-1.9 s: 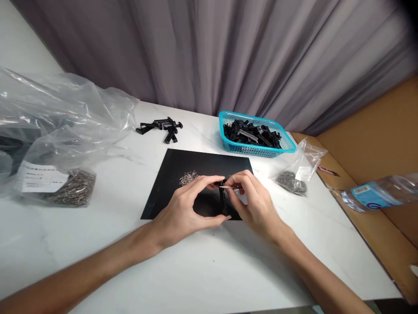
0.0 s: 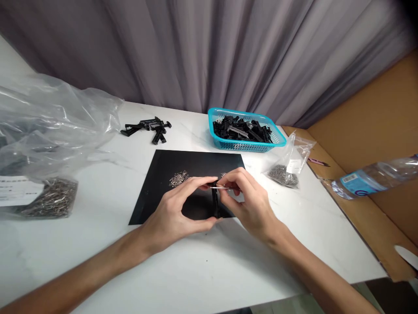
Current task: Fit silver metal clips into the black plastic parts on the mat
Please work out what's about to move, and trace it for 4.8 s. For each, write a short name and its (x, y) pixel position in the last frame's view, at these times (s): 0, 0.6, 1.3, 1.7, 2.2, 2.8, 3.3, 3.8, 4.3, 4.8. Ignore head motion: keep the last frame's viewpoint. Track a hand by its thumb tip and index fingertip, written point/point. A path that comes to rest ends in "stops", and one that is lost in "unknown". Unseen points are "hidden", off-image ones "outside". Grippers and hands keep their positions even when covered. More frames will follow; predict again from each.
thin metal tool: (220, 188) (225, 182) (217, 192) (227, 179) (241, 170) (232, 173) (232, 175) (242, 171) (221, 183) (220, 184)
left hand: (214, 215)/(217, 181) (217, 219)/(216, 178) (214, 217)/(218, 184) (216, 221)/(216, 179) (216, 222)/(217, 180) (215, 227)/(219, 185) (218, 227)/(219, 188) (215, 220)/(214, 188) stops
right hand: (225, 188)/(222, 191) (221, 183)/(219, 185) (224, 189)/(218, 193) (221, 182)/(217, 185) (225, 175)/(221, 179) (218, 184)/(218, 183) (216, 186)/(219, 188) (237, 164)/(225, 176) (223, 173)/(219, 183) (223, 176)/(216, 185)

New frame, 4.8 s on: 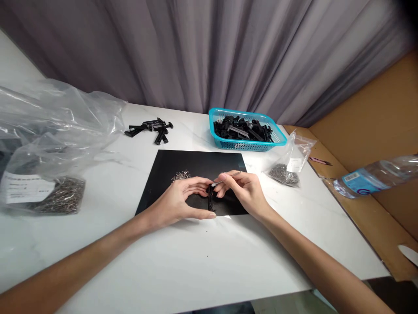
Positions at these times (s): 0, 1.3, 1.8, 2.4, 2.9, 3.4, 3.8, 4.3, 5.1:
black plastic part: (211, 199) (173, 153) (168, 152) (190, 173) (196, 178) (196, 178) (197, 178) (198, 175) (196, 170)
left hand: (215, 218)/(214, 186) (182, 164)/(167, 143) (180, 161)/(162, 140) (192, 188)/(193, 159) (198, 193)/(200, 164) (200, 193)/(198, 163) (201, 194)/(199, 163) (202, 191)/(199, 159) (203, 184)/(196, 159)
right hand: (222, 175)/(216, 184) (209, 185)/(203, 179) (178, 212)/(173, 196) (208, 182)/(209, 184) (206, 185)/(212, 185) (209, 184)/(205, 185) (209, 183)/(212, 179) (205, 186)/(211, 182) (207, 188)/(201, 181)

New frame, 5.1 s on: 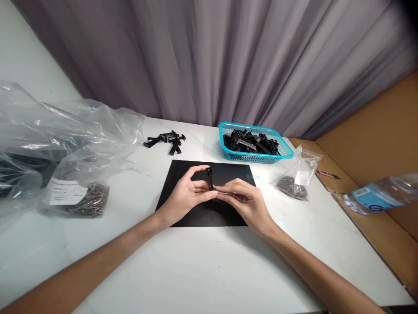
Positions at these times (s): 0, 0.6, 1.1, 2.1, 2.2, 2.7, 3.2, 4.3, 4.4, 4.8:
black plastic part: (210, 179) (212, 184) (215, 188) (217, 193) (216, 194) (216, 195) (216, 202) (210, 194) stops
thin metal tool: (227, 194) (238, 191) hidden hidden hidden hidden (226, 207) (224, 203) (223, 204) (247, 190)
left hand: (218, 192)/(210, 168) (219, 201)/(214, 172) (214, 201)/(218, 172) (214, 203)/(223, 179) (214, 203)/(224, 180) (214, 205)/(222, 181) (216, 208)/(227, 188) (213, 207)/(215, 182) (213, 206)/(215, 181) (216, 209)/(215, 183)
right hand: (221, 196)/(216, 189) (232, 192)/(226, 191) (223, 199)/(222, 201) (222, 207)/(220, 210) (222, 209)/(220, 211) (222, 212)/(221, 215) (216, 215)/(223, 215) (228, 195)/(220, 204) (228, 197)/(219, 206) (247, 180)/(237, 199)

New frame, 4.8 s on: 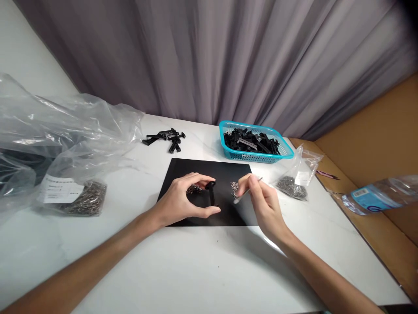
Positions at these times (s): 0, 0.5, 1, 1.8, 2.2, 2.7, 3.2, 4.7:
black plastic part: (212, 194) (222, 170) (247, 123) (238, 123) stops
black plastic part: (173, 147) (173, 147) (165, 146) (171, 144) (187, 159) (195, 174) (202, 185) (199, 182)
left hand: (217, 208)/(216, 182) (212, 193)/(208, 162) (169, 148)/(165, 145) (171, 148)/(172, 149) (189, 166)/(187, 156) (205, 193)/(200, 162) (207, 200)/(209, 170) (201, 193)/(208, 166)
right hand: (248, 180)/(238, 198) (229, 175)/(225, 180) (244, 135)/(244, 131) (204, 197)/(195, 185) (212, 185)/(209, 188) (215, 184)/(214, 185) (212, 186)/(213, 190) (205, 194)/(207, 197)

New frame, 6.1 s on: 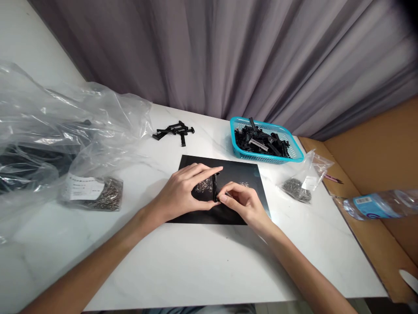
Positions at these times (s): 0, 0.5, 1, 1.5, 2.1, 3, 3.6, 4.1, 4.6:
black plastic part: (215, 187) (216, 192) (217, 196) (215, 191) (223, 189) (210, 180) (219, 189) (219, 191) (219, 195)
thin metal tool: hidden hidden hidden (225, 201) hidden hidden (241, 196) hidden hidden
left hand: (214, 195)/(224, 170) (213, 198)/(225, 174) (214, 201)/(228, 180) (210, 196)/(222, 175) (208, 188)/(231, 184) (207, 186)/(220, 164) (219, 199)/(228, 172) (216, 198)/(229, 174) (218, 199)/(231, 178)
right hand: (221, 197)/(221, 201) (222, 205)/(219, 209) (217, 210)/(222, 210) (216, 204)/(219, 202) (222, 196)/(219, 197) (230, 198)/(222, 199) (229, 195)/(226, 199) (227, 204)/(221, 208) (223, 208)/(222, 207)

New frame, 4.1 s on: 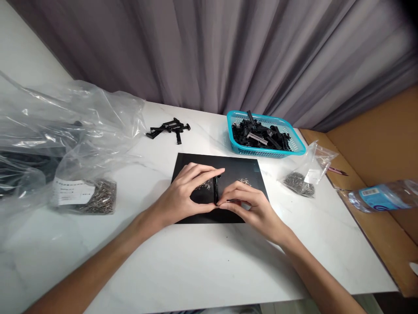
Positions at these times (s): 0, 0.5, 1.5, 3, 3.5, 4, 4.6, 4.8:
black plastic part: (216, 189) (216, 194) (213, 188) (213, 182) (216, 187) (217, 191) (219, 196) (220, 197)
left hand: (214, 197)/(226, 171) (215, 198)/(228, 176) (216, 201)/(216, 175) (218, 197)/(216, 168) (219, 201)/(220, 173) (220, 205)/(221, 177) (220, 211)/(224, 181) (221, 212)/(225, 182)
right hand: (224, 204)/(219, 207) (220, 207)/(220, 206) (236, 193)/(227, 202) (259, 183)/(242, 177) (254, 179)/(243, 176) (254, 182)/(244, 179) (260, 192)/(251, 187) (261, 186)/(257, 189)

